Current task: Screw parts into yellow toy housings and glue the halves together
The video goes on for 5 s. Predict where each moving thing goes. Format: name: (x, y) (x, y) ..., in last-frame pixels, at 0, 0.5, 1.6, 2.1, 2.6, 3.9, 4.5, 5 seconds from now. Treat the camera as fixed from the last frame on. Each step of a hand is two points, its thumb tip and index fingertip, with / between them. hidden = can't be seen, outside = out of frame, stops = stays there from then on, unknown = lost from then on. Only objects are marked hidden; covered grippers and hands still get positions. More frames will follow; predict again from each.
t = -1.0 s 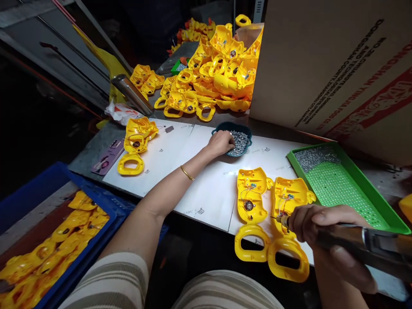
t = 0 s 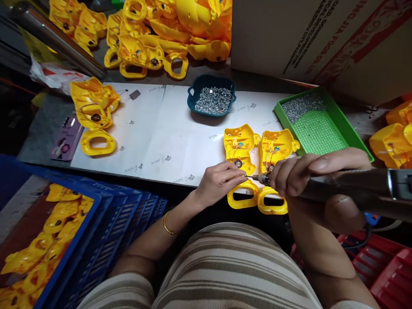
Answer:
grey electric screwdriver: (357, 189) (345, 186) (319, 164) (311, 154) (310, 151) outside outside outside
blue hot glue gun: (371, 218) (371, 218) (371, 218) (371, 218) (371, 218) (371, 218) outside (410, 251)
yellow toy housing half: (240, 160) (240, 160) (240, 163) (239, 163) (239, 161) (234, 153) (224, 140) (229, 143)
yellow toy housing half: (274, 166) (274, 166) (274, 166) (274, 166) (274, 166) (274, 171) (233, 171) (234, 174)
left hand: (245, 179)/(246, 176) (246, 182)/(249, 180) (244, 178)/(225, 150) (242, 178)/(225, 152) (243, 177)/(228, 152) (244, 201)/(252, 197) (193, 174)/(216, 186) (223, 182)/(239, 165)
right hand: (337, 203)/(321, 175) (327, 201)/(314, 173) (267, 176)/(255, 155) (252, 171)/(240, 150) (245, 170)/(251, 164) (389, 185)/(390, 161) (369, 201)/(380, 205) (330, 234)/(338, 224)

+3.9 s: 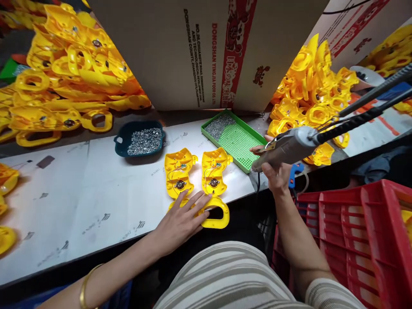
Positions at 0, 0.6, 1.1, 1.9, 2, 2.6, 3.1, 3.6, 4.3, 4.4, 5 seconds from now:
grey electric screwdriver: (286, 149) (292, 157) stops
blue hot glue gun: (295, 172) (291, 168) (294, 196) (242, 192) (241, 192) (241, 192) (242, 191) (241, 192) (232, 172) (227, 167) (221, 166)
yellow toy housing half: (180, 182) (164, 174) (166, 176) (163, 176) (163, 176) (163, 176) (163, 176) (163, 176) (163, 176) (158, 176) (162, 177)
yellow toy housing half: (214, 183) (183, 199) (179, 205) (170, 205) (170, 205) (170, 206) (171, 206) (171, 207) (174, 207) (171, 203) (171, 203)
left hand: (203, 222)/(208, 214) (137, 222)/(166, 222) (171, 214)/(177, 192) (211, 202)/(199, 173) stops
right hand: (263, 165)/(263, 149) (284, 175)/(294, 175) (270, 213)/(273, 202) (238, 210)/(233, 208) (237, 209)/(232, 207) (237, 209)/(236, 214) (237, 209)/(240, 214) (238, 210)/(240, 212) (227, 188)/(226, 190) (221, 182)/(220, 182) (217, 179)/(220, 183)

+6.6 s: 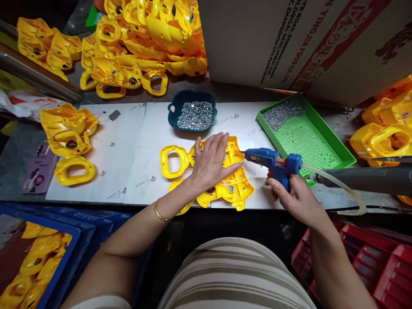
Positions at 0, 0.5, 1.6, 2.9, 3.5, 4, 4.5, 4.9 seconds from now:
blue hot glue gun: (275, 163) hidden (304, 213) (365, 202) (358, 199) (358, 210) stops
left hand: (240, 162)/(229, 136) (239, 163)/(228, 136) (235, 160)/(223, 130) (234, 157)/(227, 130) (232, 157)/(227, 131) (231, 175)/(217, 142) (221, 197)/(206, 169) (220, 196)/(206, 170)

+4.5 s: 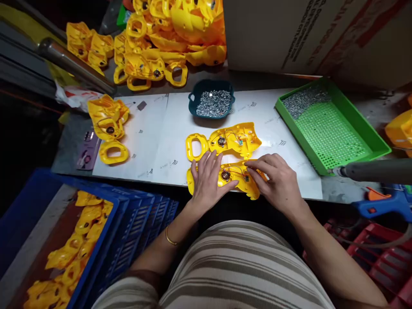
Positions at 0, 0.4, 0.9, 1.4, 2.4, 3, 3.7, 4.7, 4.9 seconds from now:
yellow toy housing half: (225, 176) (225, 176) (225, 177) (226, 175) (230, 176) (229, 175) (228, 176) (228, 191) (231, 183)
left hand: (236, 182)/(223, 154) (235, 180)/(222, 156) (235, 179)/(221, 154) (225, 170)/(221, 164) (253, 169)/(253, 170) (257, 172)/(257, 175) (259, 173)/(258, 177) (263, 187)/(261, 171) (266, 176)/(264, 161)
right hand: (250, 169)/(245, 165) (231, 172)/(231, 171) (235, 171)/(230, 170) (239, 164)/(240, 163) (272, 166)/(267, 162) (268, 177)/(261, 165) (267, 176)/(259, 164) (262, 184)/(255, 175) (264, 175)/(257, 167)

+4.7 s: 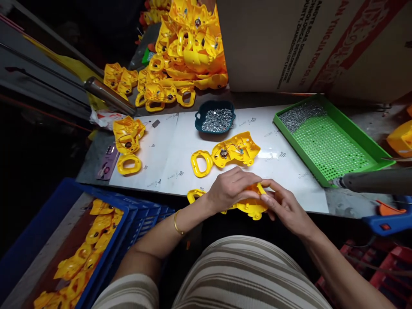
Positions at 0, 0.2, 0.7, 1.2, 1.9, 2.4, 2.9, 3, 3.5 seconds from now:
yellow toy housing half: (230, 201) (234, 193) (230, 185) stops
left hand: (262, 197)/(261, 182) (267, 187)/(265, 171) (221, 166)/(222, 164) (244, 143)/(247, 141) (252, 144)/(254, 141) (251, 142)/(250, 144) (255, 144)/(252, 147) stops
right hand: (261, 194)/(256, 186) (264, 185)/(259, 177) (231, 154)/(225, 154) (255, 144)/(248, 143) (257, 141)/(256, 141) (267, 136)/(261, 136) (260, 143)/(254, 140) (260, 144)/(254, 140) (257, 144)/(250, 145)

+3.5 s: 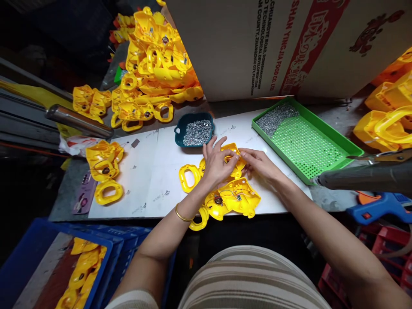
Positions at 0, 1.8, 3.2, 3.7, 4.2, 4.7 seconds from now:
yellow toy housing half: (214, 167) (212, 201) outside outside outside hidden
yellow toy housing half: (219, 199) (212, 215) outside outside outside hidden
left hand: (237, 156)/(236, 158) (207, 217)/(211, 204) outside outside outside (167, 149)/(170, 148)
right hand: (238, 154)/(232, 155) (249, 183)/(245, 175) unknown

